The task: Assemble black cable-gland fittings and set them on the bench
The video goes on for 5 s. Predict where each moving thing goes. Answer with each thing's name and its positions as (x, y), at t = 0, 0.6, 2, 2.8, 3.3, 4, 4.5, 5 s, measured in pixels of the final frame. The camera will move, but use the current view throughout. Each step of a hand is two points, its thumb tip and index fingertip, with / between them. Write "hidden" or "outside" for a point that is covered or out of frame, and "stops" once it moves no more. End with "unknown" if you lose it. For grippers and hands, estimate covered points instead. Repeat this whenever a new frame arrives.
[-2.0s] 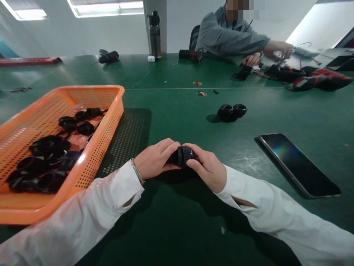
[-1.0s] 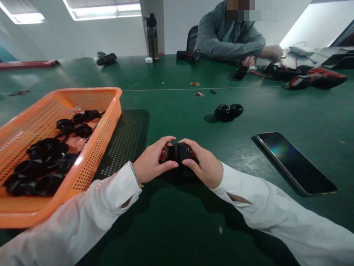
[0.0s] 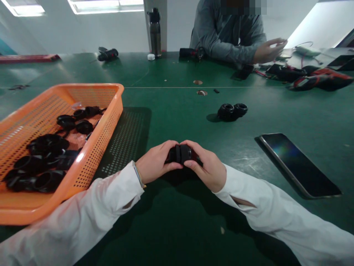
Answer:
left hand: (183, 166)/(180, 149) (181, 166)/(180, 150) (183, 166)/(178, 151) (182, 165)/(180, 150) (183, 157)/(180, 145) (183, 155)/(179, 147) (184, 160)/(181, 148) (187, 165)/(181, 151)

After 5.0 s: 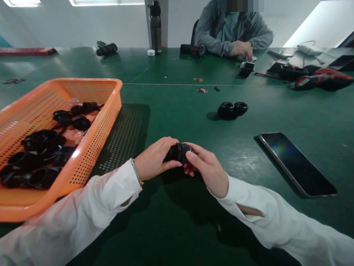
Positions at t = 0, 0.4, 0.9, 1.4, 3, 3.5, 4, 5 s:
black cable-gland fitting: (180, 153) (178, 147) (206, 124) (218, 113) (221, 110) stops
black cable-gland fitting: (63, 117) (63, 117) (63, 117) (63, 117) hidden (45, 143) (94, 143) (173, 143)
left hand: (185, 164)/(179, 149) (181, 158)/(180, 142) (181, 156)/(180, 140) (182, 159)/(181, 143) unknown
right hand: (182, 152)/(176, 147) (181, 150)/(179, 142) (201, 127)/(203, 118) (211, 115)/(219, 110) (219, 112)/(226, 104) (218, 112)/(226, 102) (217, 114)/(219, 103) (179, 149)/(178, 135)

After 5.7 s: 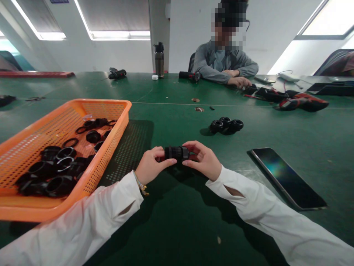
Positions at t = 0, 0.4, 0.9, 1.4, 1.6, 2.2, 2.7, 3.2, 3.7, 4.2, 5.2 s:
left hand: (176, 160)/(172, 164) (175, 155)/(175, 166) (178, 162)/(176, 168) (179, 166)/(181, 159) (174, 148)/(182, 154) (184, 174)/(183, 163) (176, 153)/(178, 171) (177, 151)/(182, 157) (176, 154)/(166, 166) (176, 159)/(174, 161) (175, 154)/(169, 163)
right hand: (182, 163)/(182, 148) (183, 165)/(180, 150) (182, 162)/(183, 148) (182, 164)/(182, 155) (182, 164)/(181, 154) (183, 165)/(181, 154) (182, 167)/(181, 153) (183, 167)/(182, 152) (183, 166)/(183, 151) (184, 163)/(185, 148) (185, 163)/(186, 147)

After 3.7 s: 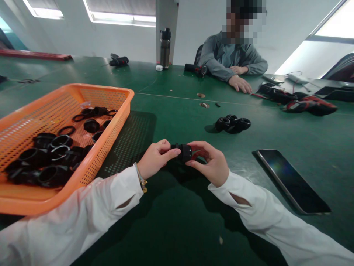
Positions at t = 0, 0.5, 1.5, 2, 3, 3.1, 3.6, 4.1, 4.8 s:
left hand: (180, 150)/(168, 161) (179, 155)/(176, 157) (179, 150)/(172, 158) stops

